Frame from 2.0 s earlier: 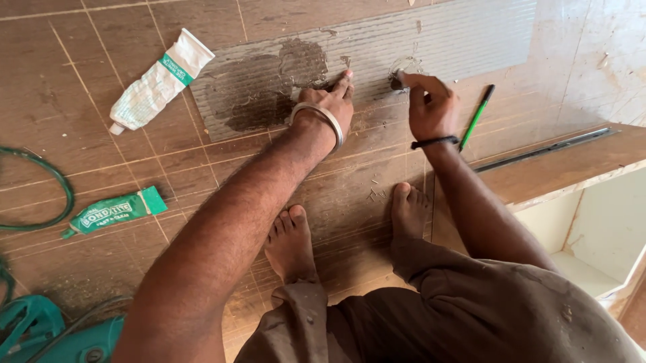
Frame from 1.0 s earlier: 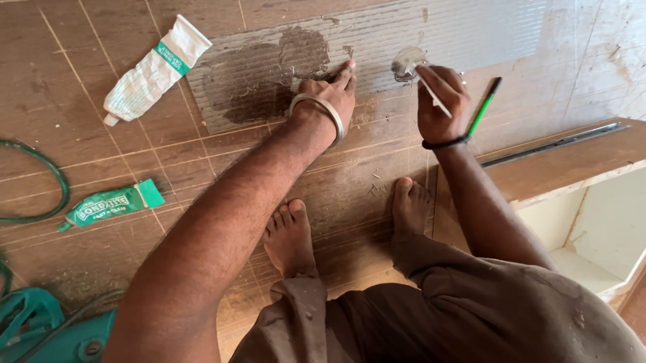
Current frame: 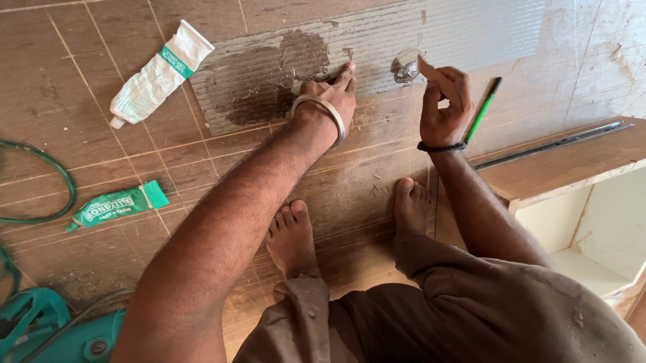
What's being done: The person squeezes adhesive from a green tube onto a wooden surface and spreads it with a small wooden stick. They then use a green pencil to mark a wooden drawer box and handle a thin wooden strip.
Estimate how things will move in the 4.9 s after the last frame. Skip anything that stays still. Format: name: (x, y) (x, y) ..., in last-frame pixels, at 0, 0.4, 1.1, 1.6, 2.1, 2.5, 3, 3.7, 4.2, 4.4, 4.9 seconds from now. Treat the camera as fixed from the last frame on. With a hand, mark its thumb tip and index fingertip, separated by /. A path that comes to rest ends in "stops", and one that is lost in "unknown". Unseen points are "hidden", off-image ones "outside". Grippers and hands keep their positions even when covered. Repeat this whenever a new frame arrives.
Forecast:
small flat wooden spreader stick: (439, 82) (432, 72) (436, 72) (434, 71) (430, 94) (437, 77) (424, 106) (432, 75) (444, 79) (448, 77) (445, 82)
left hand: (327, 115)/(349, 73) (329, 117)/(349, 74) (328, 113)/(348, 73) (329, 114)/(349, 72) (332, 112)/(349, 71) (328, 116)/(348, 72) (334, 115)/(348, 73) (333, 116)/(349, 73) (347, 119)/(351, 72) (348, 117)/(352, 72) (353, 118)/(356, 72)
right hand: (437, 80)/(438, 71) (439, 82)/(436, 71) (441, 75)/(428, 79) (434, 71)/(433, 58) (427, 88)/(426, 75) (434, 75)/(430, 64) (421, 96)/(417, 83) (431, 77)/(423, 78) (471, 81)/(452, 70) (468, 83)/(468, 71) (462, 101)/(461, 86)

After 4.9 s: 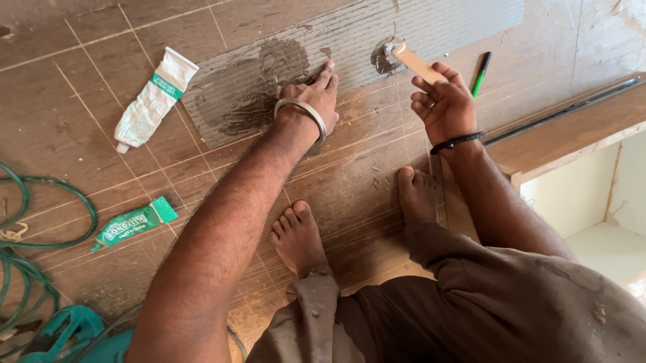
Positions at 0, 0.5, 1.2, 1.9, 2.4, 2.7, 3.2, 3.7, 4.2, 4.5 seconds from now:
small flat wooden spreader stick: (420, 67) (409, 73) (419, 66) (437, 63) (529, 79) outside outside outside (509, 329) (490, 306)
wooden drawer box with white interior: (575, 182) (575, 182) (575, 182) (575, 182) (575, 182) (575, 182) (586, 255) (568, 264) stops
left hand: (333, 115)/(330, 71) (331, 115)/(329, 72) (338, 118)/(334, 72) (336, 114)/(335, 70) (343, 84)/(336, 78) (516, 95)/(507, 89) (517, 254)/(525, 232) (491, 266)/(493, 250) (498, 263)/(510, 253) (507, 240)/(518, 228)
right hand: (440, 82)/(436, 68) (421, 81)/(426, 74) (436, 71)/(425, 62) (438, 86)/(444, 69) (535, 99)/(522, 102) outside outside outside (496, 325)/(511, 335) (476, 299)/(505, 314)

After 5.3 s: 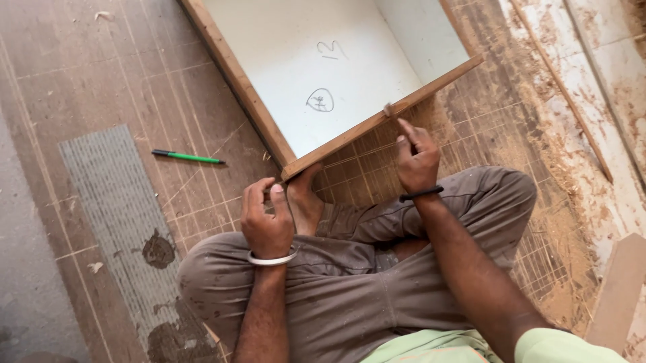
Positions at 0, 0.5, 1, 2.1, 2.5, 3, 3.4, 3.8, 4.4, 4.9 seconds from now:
small flat wooden spreader stick: (397, 122) (414, 133) (382, 127) (343, 172) (337, 157) (333, 180) (317, 176) (233, 193) (168, 223) (164, 246)
left hand: (276, 186)/(272, 179) (277, 187)/(275, 182) (277, 187)/(277, 184) (274, 191)/(274, 188) (272, 191)/(274, 188) (267, 193)/(269, 191) (255, 201)/(260, 197) (147, 298)/(111, 308) (188, 293)/(127, 297) (190, 292)/(128, 297)
right hand: (403, 136)/(401, 122) (414, 131)/(411, 118) (377, 142)/(387, 124) (344, 183)/(347, 159) (344, 172)/(344, 154) (334, 195)/(335, 174) (323, 190)/(326, 169) (253, 192)/(248, 179) (168, 210)/(164, 210) (165, 233)/(163, 233)

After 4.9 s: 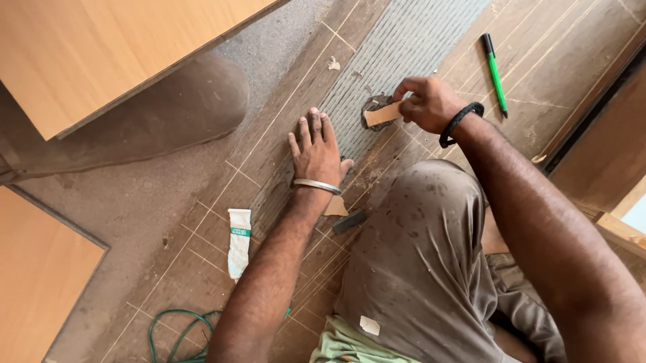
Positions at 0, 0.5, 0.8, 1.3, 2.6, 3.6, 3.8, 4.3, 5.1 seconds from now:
small flat wooden spreader stick: (385, 114) (394, 108) (469, 113) (627, 278) (588, 240) (607, 251) (598, 253) (571, 241) outside
left hand: (351, 164)/(320, 113) (350, 165)/(321, 114) (355, 163)/(326, 112) (351, 165)/(322, 114) (352, 169)/(323, 118) (352, 169)/(324, 118) (351, 169)/(323, 117) (348, 169)/(320, 116) (360, 148)/(332, 124)
right hand: (401, 108)/(396, 104) (422, 105)/(410, 108) (467, 147)/(479, 114) (597, 276)/(640, 275) (589, 267)/(600, 245) (578, 264)/(605, 249) (573, 263)/(619, 255) (559, 257)/(585, 241) outside

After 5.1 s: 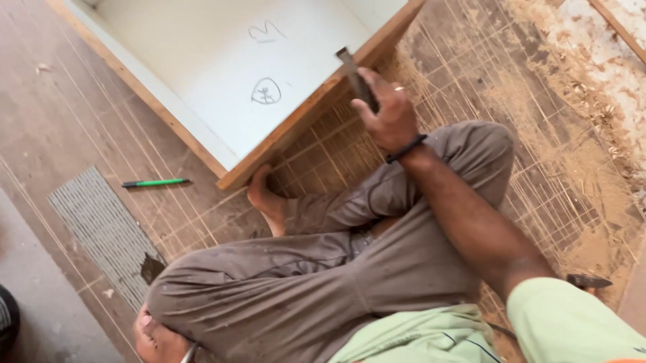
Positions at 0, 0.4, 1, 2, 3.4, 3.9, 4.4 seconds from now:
small flat wooden spreader stick: (357, 80) (373, 86) (359, 93) (199, 249) (129, 271) (336, 105) (375, 67)
left hand: (155, 308)/(143, 312) (199, 290)/(148, 314) (200, 293)/(152, 315) (173, 310)/(161, 314) (178, 303)/(143, 295) (150, 301)/(118, 308) (210, 313)/(166, 328)
right hand: (357, 102)/(366, 68) (376, 104)/(381, 77) (364, 110)/(367, 82) (211, 241)/(206, 237) (136, 266)/(135, 265) (354, 128)/(345, 107) (382, 84)/(383, 55)

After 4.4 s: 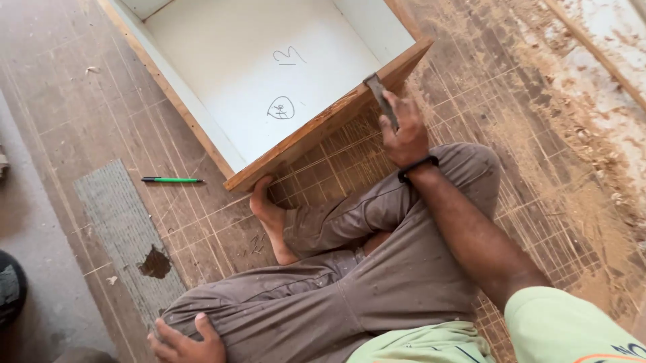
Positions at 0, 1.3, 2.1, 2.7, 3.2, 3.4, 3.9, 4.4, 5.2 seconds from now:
small flat wooden spreader stick: (382, 100) (382, 111) (391, 83) (356, 104) (334, 141) (361, 112) (311, 140) (306, 169) (176, 254)
left hand: (202, 316)/(159, 325) (197, 308)/(162, 316) (199, 305)/(162, 310) (197, 306)/(158, 312) (193, 309)/(155, 313) (194, 307)/(157, 310) (197, 305)/(159, 310) (168, 319)/(153, 317) (149, 290)/(126, 302)
right hand: (387, 115)/(389, 90) (389, 120)/(390, 96) (393, 100)/(396, 79) (365, 119)/(363, 100) (340, 152)/(340, 128) (364, 132)/(362, 114) (314, 159)/(311, 136) (314, 181)/(312, 174) (181, 246)/(178, 245)

